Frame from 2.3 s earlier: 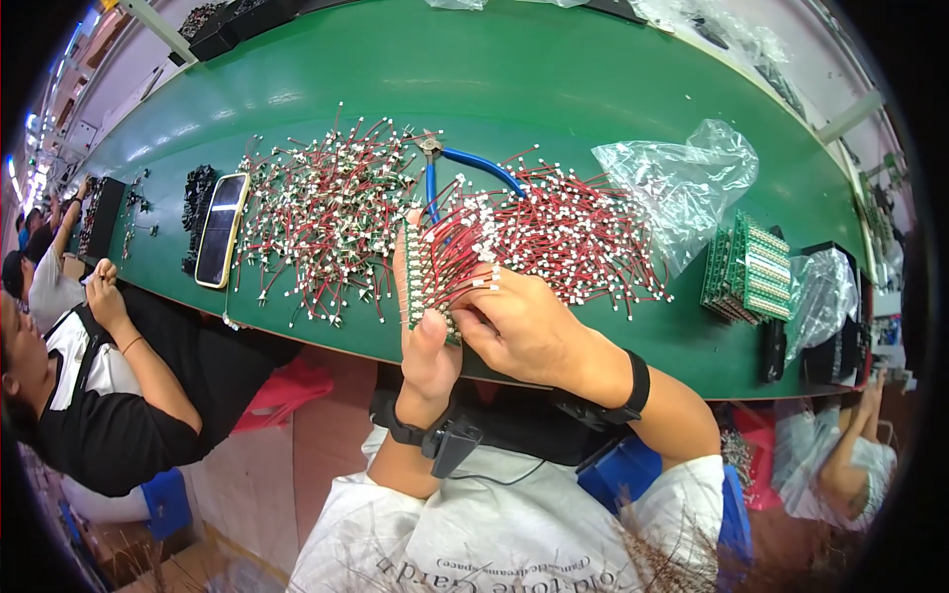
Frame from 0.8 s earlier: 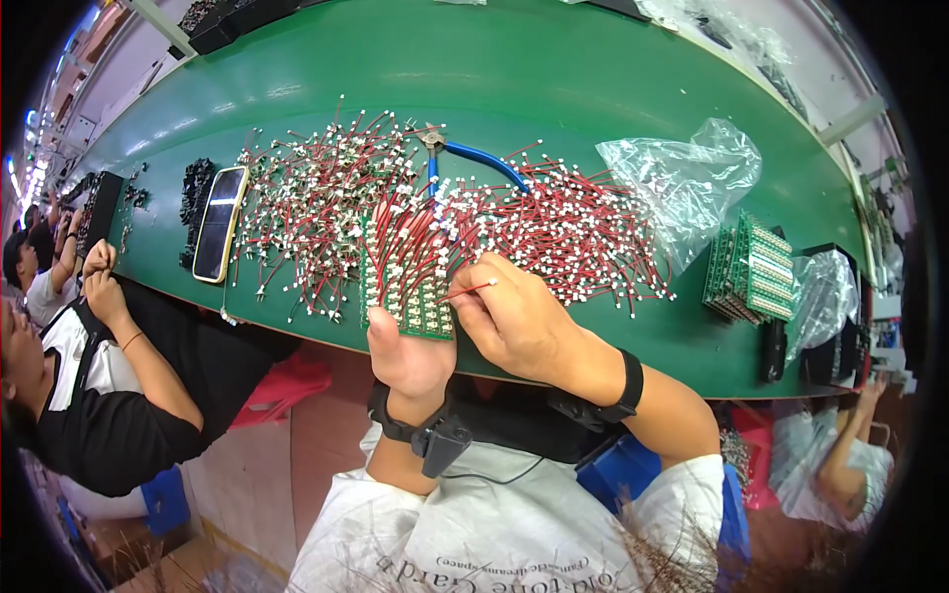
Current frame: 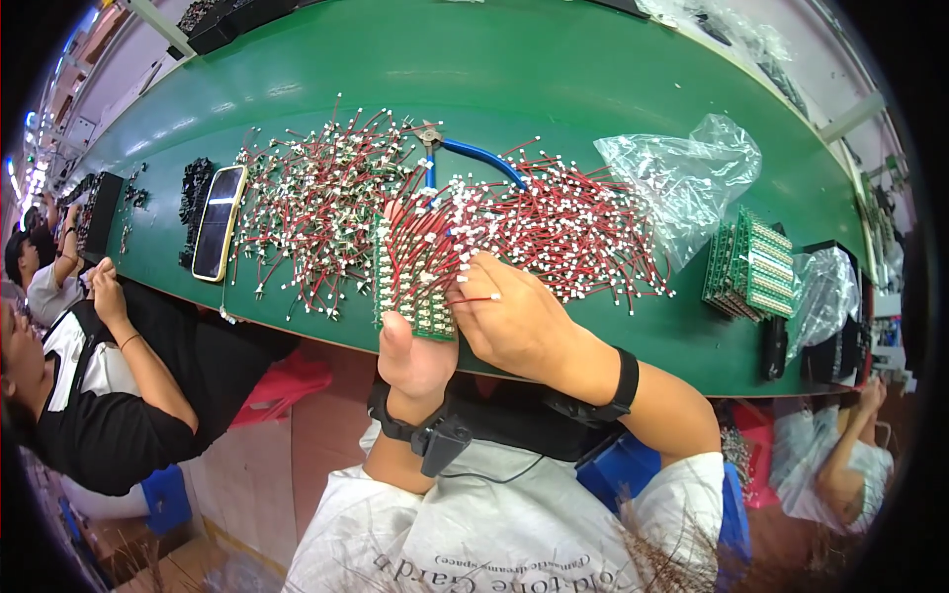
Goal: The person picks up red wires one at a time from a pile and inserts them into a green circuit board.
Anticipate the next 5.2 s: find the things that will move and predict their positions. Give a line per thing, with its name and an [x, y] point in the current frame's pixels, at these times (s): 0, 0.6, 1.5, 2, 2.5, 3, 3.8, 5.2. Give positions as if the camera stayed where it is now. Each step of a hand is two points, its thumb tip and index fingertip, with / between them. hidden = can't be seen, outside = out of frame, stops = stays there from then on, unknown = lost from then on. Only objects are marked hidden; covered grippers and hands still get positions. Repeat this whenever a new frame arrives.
green circuit board: [414, 282] [414, 287] [353, 313] [364, 290] [406, 283] [413, 290] [419, 296] [380, 271]
red wire with white connectors: hidden hidden hidden [503, 217] [468, 298] [474, 306] [467, 327] hidden
left hand: [362, 322]/[407, 232] [353, 330]/[408, 227] [280, 331]/[336, 243] [295, 305]/[339, 228] [347, 309]/[395, 222] [366, 325]/[409, 230] [374, 334]/[426, 250] [324, 295]/[364, 212]
right hand: [459, 297]/[458, 286] [472, 301]/[465, 287] [519, 152]/[519, 144] [516, 221]/[512, 216] [466, 315]/[467, 304] [467, 318]/[467, 307] [466, 320]/[464, 312] [488, 292]/[485, 284]

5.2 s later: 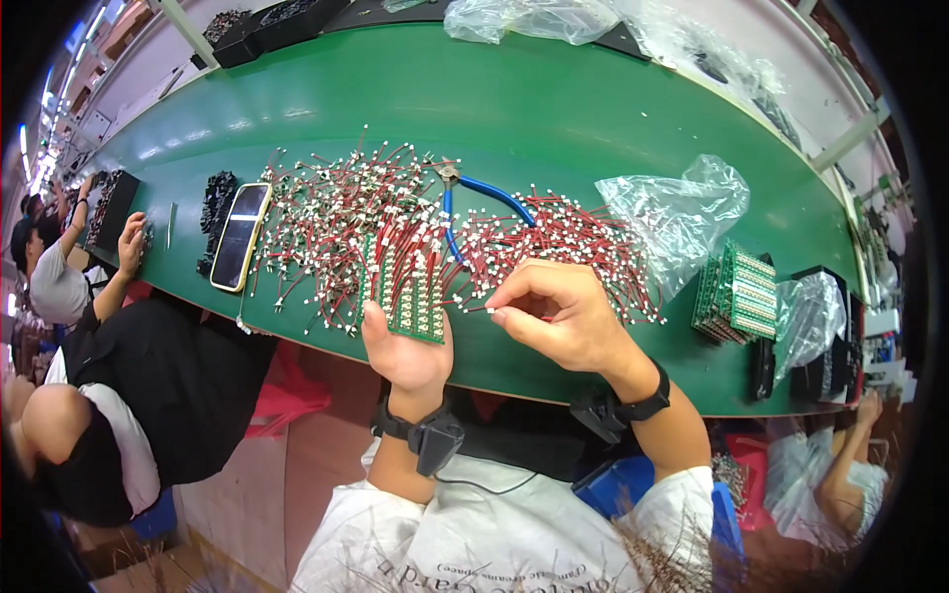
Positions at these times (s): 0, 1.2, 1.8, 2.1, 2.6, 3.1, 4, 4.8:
green circuit board: [405, 291] [451, 300] [445, 305] [441, 308] [454, 305] [445, 308] [404, 305] [420, 297]
red wire with white connectors: [477, 310] [490, 329] [487, 335] [486, 338] [492, 344] [478, 346] hidden hidden
red wire with white connectors: hidden hidden hidden hidden hidden hidden [532, 227] [472, 340]
left hand: [355, 308]/[392, 236] [429, 330]/[453, 261] [413, 334]/[448, 256] [410, 336]/[446, 257] [425, 336]/[466, 264] [393, 343]/[445, 273] [348, 330]/[387, 252] [375, 317]/[424, 256]
right hand: [501, 314]/[499, 307] [488, 338]/[485, 329] [489, 337]/[490, 326] [487, 340]/[489, 329] [492, 343]/[484, 329] [482, 342]/[474, 333] [542, 224]/[542, 221] [477, 344]/[471, 330]

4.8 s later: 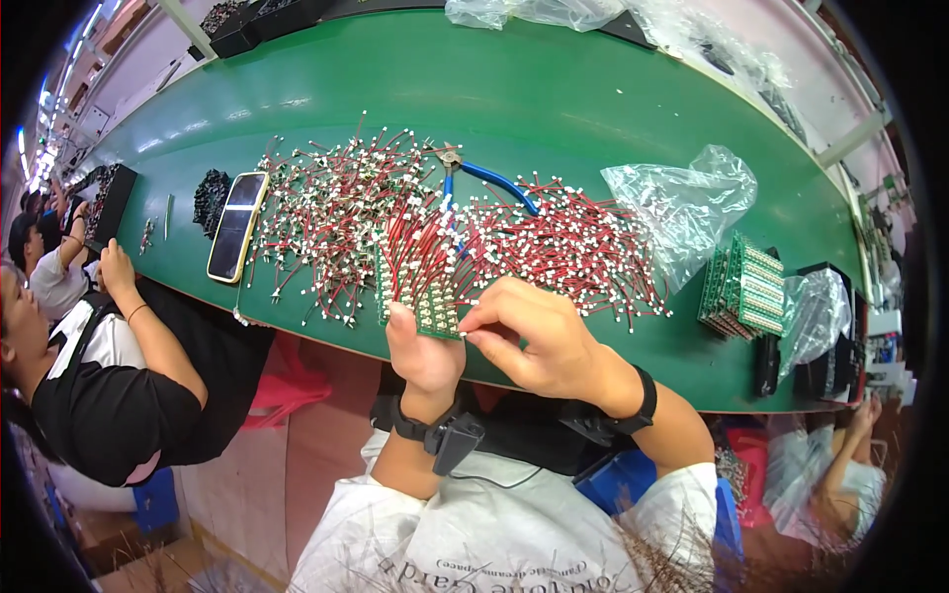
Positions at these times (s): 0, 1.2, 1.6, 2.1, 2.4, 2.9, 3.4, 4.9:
green circuit board: [418, 288] [442, 294] [436, 292] [374, 310] [368, 308] [392, 304] [396, 303] [414, 313]
red wire with white connectors: [472, 332] [482, 311] [476, 306] hidden hidden hidden hidden hidden
red wire with white connectors: hidden hidden hidden hidden [535, 186] [520, 264] [443, 361] [448, 324]
left hand: [372, 309]/[423, 246] [421, 330]/[437, 246] [414, 326]/[429, 245] [329, 355]/[359, 268] [317, 344]/[347, 266] [331, 335]/[365, 250] [339, 335]/[395, 255] [362, 361]/[420, 262]
right hand: [477, 337]/[471, 322] [491, 341]/[484, 321] [472, 338]/[470, 322] [535, 191]/[532, 181] [555, 191]/[548, 184] [528, 258]/[525, 260] [458, 364]/[451, 354] [444, 344]/[457, 342]

